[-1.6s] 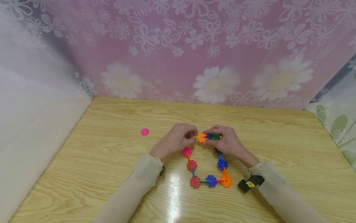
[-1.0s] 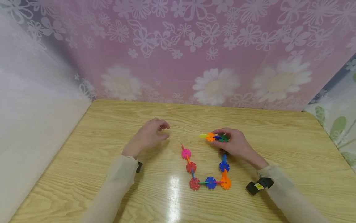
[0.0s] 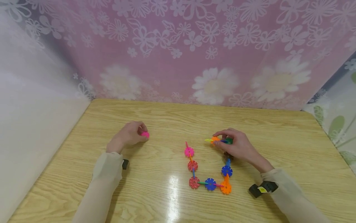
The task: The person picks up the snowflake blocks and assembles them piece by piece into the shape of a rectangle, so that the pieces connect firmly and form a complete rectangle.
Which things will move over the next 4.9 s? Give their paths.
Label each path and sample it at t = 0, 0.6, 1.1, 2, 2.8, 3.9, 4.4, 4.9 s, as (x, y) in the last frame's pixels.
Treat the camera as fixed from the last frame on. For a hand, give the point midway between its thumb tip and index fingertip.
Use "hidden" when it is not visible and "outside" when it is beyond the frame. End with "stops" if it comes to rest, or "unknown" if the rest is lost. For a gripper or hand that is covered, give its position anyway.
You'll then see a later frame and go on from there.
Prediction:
pink snowflake block: (145, 135) (158, 136) (182, 135) (194, 141) (196, 141) (201, 135) (204, 122) (201, 123)
multicolored snowflake block frame: (210, 164) (209, 164) (209, 163) (209, 163) (209, 163) (210, 161) (209, 151) (208, 150)
left hand: (152, 135) (162, 134) (184, 133) (197, 139) (201, 137) (198, 141) (203, 133) (202, 134)
right hand: (217, 140) (211, 140) (209, 139) (209, 139) (210, 141) (212, 134) (214, 124) (212, 126)

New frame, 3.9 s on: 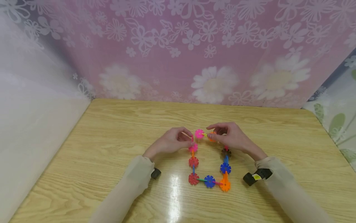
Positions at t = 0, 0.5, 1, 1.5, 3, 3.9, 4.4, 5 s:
pink snowflake block: (200, 134) (203, 121) (200, 122) (200, 122) (193, 130) (196, 129) (195, 135) (196, 137)
multicolored snowflake block frame: (210, 160) (208, 150) (207, 149) (207, 149) (205, 148) (193, 158) (188, 163) (189, 164)
left hand: (197, 140) (202, 132) (201, 133) (200, 133) (197, 136) (195, 135) (195, 139) (197, 141)
right hand: (211, 133) (213, 123) (211, 125) (209, 123) (202, 129) (203, 128) (202, 133) (203, 136)

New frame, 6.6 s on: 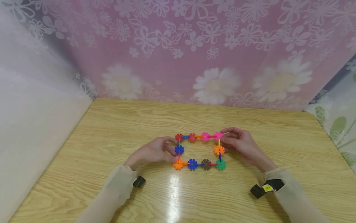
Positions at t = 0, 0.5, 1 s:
pink snowflake block: (218, 136) (221, 136) (225, 127)
multicolored snowflake block frame: (199, 151) (202, 149) (206, 139)
left hand: (182, 152) (183, 151) (189, 142)
right hand: (224, 135) (227, 135) (230, 127)

